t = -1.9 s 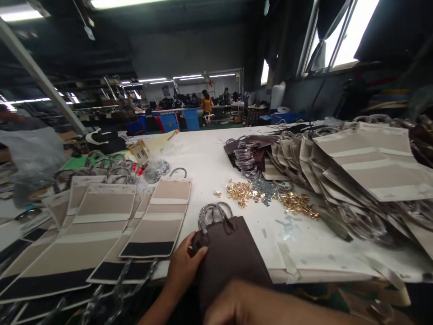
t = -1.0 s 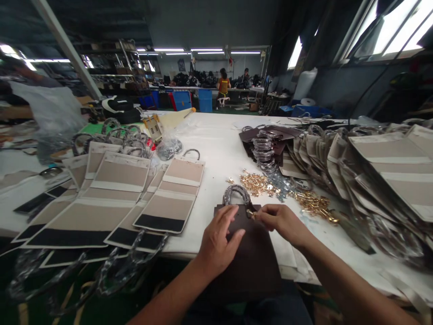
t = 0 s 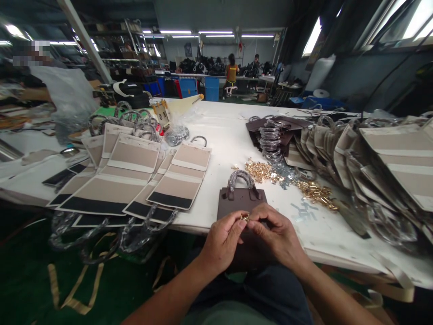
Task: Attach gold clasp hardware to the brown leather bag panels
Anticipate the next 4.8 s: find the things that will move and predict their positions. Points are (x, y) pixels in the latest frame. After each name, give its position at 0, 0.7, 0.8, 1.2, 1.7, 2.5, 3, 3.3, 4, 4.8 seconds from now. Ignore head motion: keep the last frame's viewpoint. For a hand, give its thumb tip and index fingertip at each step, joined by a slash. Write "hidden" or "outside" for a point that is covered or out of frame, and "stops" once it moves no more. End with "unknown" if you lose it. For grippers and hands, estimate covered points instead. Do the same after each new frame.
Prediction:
gold turn-lock clasp: (245, 218) (243, 212) (243, 211) (243, 203) (249, 197) (253, 192) (248, 193) (247, 193) hidden hidden
left hand: (244, 221)/(250, 215) (241, 215)/(247, 208) (241, 213)/(247, 207) (236, 207)/(236, 195) (230, 200)/(223, 185) (235, 196)/(240, 194) stops
right hand: (250, 222)/(252, 225) (248, 209)/(247, 217) (248, 207)/(247, 217) (246, 203)/(244, 203) (250, 198)/(251, 197) (256, 194)/(250, 192) (250, 195)/(244, 193) (251, 196)/(244, 195) (248, 197)/(244, 197) (246, 197)/(244, 198)

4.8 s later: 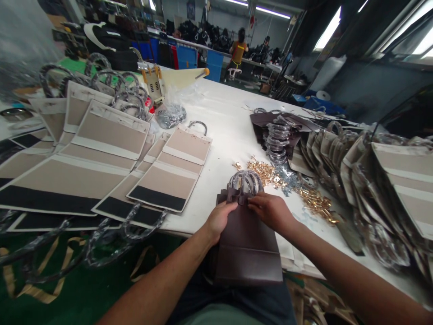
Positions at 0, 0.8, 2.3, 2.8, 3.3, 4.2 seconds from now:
brown leather bag panel with beige backing: (248, 237) (246, 234) (252, 243) (253, 250) (252, 258) (258, 261)
gold turn-lock clasp: hidden (250, 199) (254, 205) (254, 207) hidden hidden
left hand: (239, 204)/(244, 201) (238, 199)/(229, 185) (233, 193)/(241, 201) (227, 199)/(233, 200) (233, 205)/(240, 201) (242, 211)/(250, 206)
right hand: (251, 205)/(247, 206) (286, 205)/(281, 197) (289, 216)/(283, 205) (253, 219)/(252, 217) (244, 215)/(244, 214) (248, 216)/(244, 210)

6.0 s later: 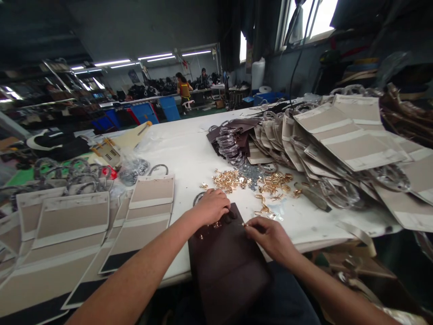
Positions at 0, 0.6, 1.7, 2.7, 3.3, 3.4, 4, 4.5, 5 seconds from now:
brown leather bag panel with beige backing: (227, 262) (236, 263) (236, 270) (236, 282) (230, 283) (228, 274) (137, 269) (122, 225) (122, 225)
small gold strap loop: (244, 226) (242, 212) hidden hidden (234, 230) (223, 214) hidden hidden hidden
left hand: (229, 211)/(229, 212) (239, 217)/(234, 206) (236, 226)/(234, 215) (236, 229)/(233, 236) (215, 238)/(206, 246) (199, 257)/(189, 253) (79, 241)/(89, 218) (188, 237)/(180, 223) (197, 235)/(181, 218)
right hand: (249, 225)/(248, 230) (245, 214)/(242, 218) (248, 224)/(242, 216) (248, 231)/(244, 226) (231, 236)/(241, 227) (217, 223)/(232, 211) (122, 295)/(129, 271) (274, 217)/(276, 212) (266, 224)/(271, 223)

